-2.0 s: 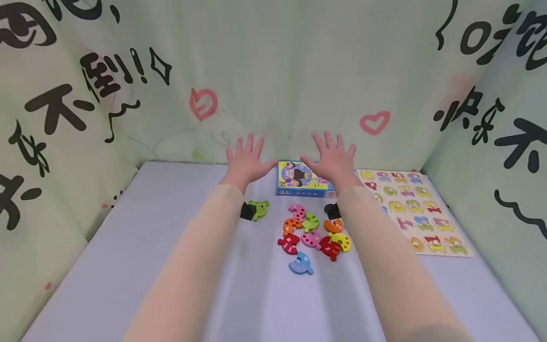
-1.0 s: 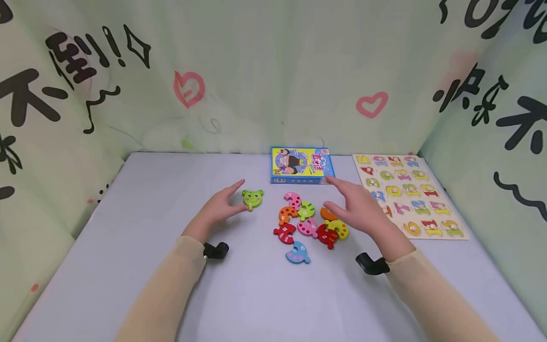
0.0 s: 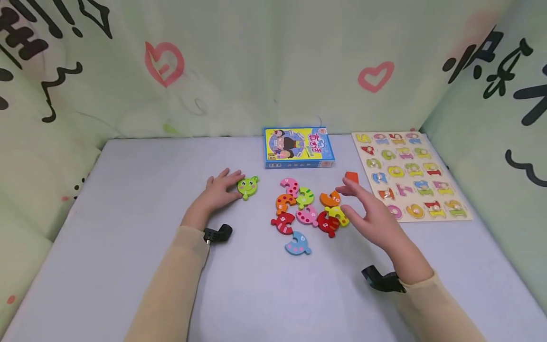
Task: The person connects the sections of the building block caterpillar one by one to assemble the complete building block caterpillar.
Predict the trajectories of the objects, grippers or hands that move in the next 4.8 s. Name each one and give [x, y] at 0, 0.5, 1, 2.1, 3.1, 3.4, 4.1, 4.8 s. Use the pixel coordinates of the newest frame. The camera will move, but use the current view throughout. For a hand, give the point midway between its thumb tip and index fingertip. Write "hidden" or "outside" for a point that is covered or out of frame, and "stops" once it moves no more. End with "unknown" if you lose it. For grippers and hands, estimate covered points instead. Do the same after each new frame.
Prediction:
right hand: [345, 193] [345, 195] [349, 196] [333, 225] [338, 221] [339, 221] [335, 225] [336, 219]

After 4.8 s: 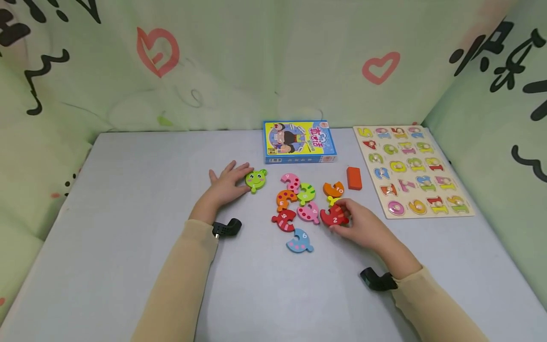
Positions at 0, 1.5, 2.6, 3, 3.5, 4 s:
red caterpillar segment numbered 2: [335, 217] [255, 192] stops
right hand: [338, 216] [265, 191] stops

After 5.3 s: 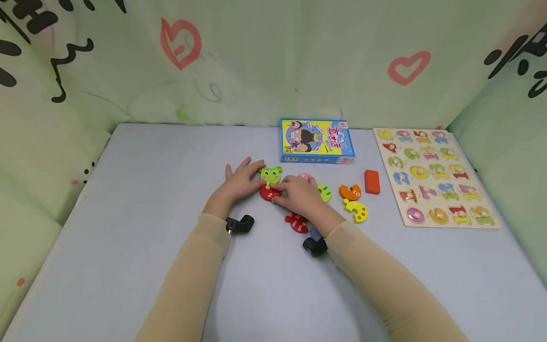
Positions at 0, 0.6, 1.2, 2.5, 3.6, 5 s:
orange spotted caterpillar segment: hidden [300, 198] [297, 200] [305, 202] [321, 202] [315, 203]
pink spotted caterpillar segment: [324, 213] [324, 213] [324, 213] hidden [346, 221] hidden
red striped caterpillar segment: [297, 222] [297, 222] [297, 222] [306, 222] [326, 221] [325, 226]
blue caterpillar segment: [315, 234] [315, 234] [315, 234] [328, 238] [341, 246] [341, 248]
light pink dotted caterpillar segment: [307, 179] [307, 179] [307, 179] [312, 179] [329, 180] [330, 181]
orange caterpillar tail piece: [350, 192] [350, 192] [350, 192] [353, 192] [369, 191] [366, 192]
right hand: [279, 193] [312, 183] [306, 205] [310, 201] [325, 200] [315, 203]

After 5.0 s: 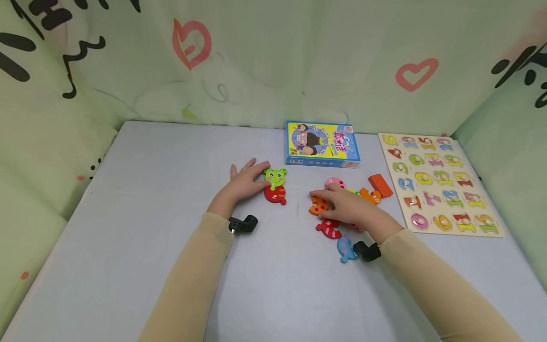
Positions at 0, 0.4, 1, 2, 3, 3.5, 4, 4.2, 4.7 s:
orange spotted caterpillar segment: [319, 206] [315, 209] [312, 209] [286, 204] stops
right hand: [319, 206] [321, 207] [318, 208] [294, 203] [292, 201] [292, 201] [347, 185] [353, 193] [358, 205]

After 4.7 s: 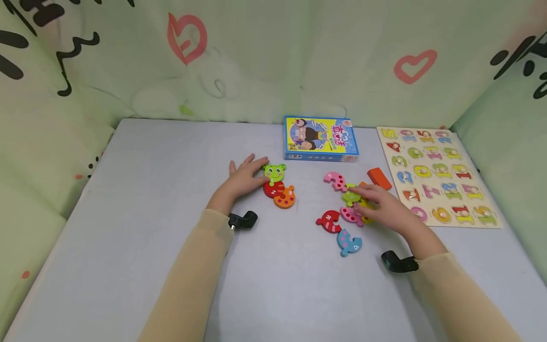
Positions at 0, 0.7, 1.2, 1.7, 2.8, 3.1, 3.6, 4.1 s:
right hand: [357, 199] [354, 216] [369, 210] [372, 207] [361, 214] [361, 213] [357, 213] [356, 214]

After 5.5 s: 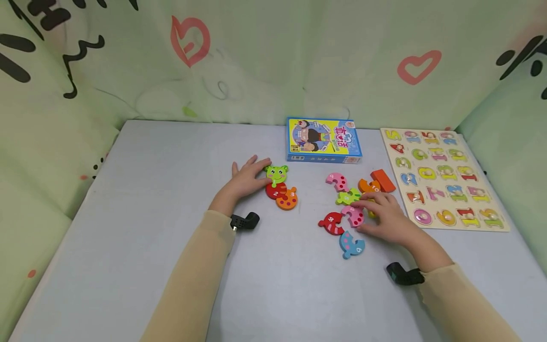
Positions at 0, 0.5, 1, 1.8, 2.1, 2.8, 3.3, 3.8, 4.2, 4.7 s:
pink spotted caterpillar segment: [354, 217] [354, 216] [324, 194] [298, 188] stops
right hand: [360, 216] [356, 215] [328, 194] [301, 189] [301, 188] [301, 190] [302, 189] [319, 181] [354, 178] [359, 192]

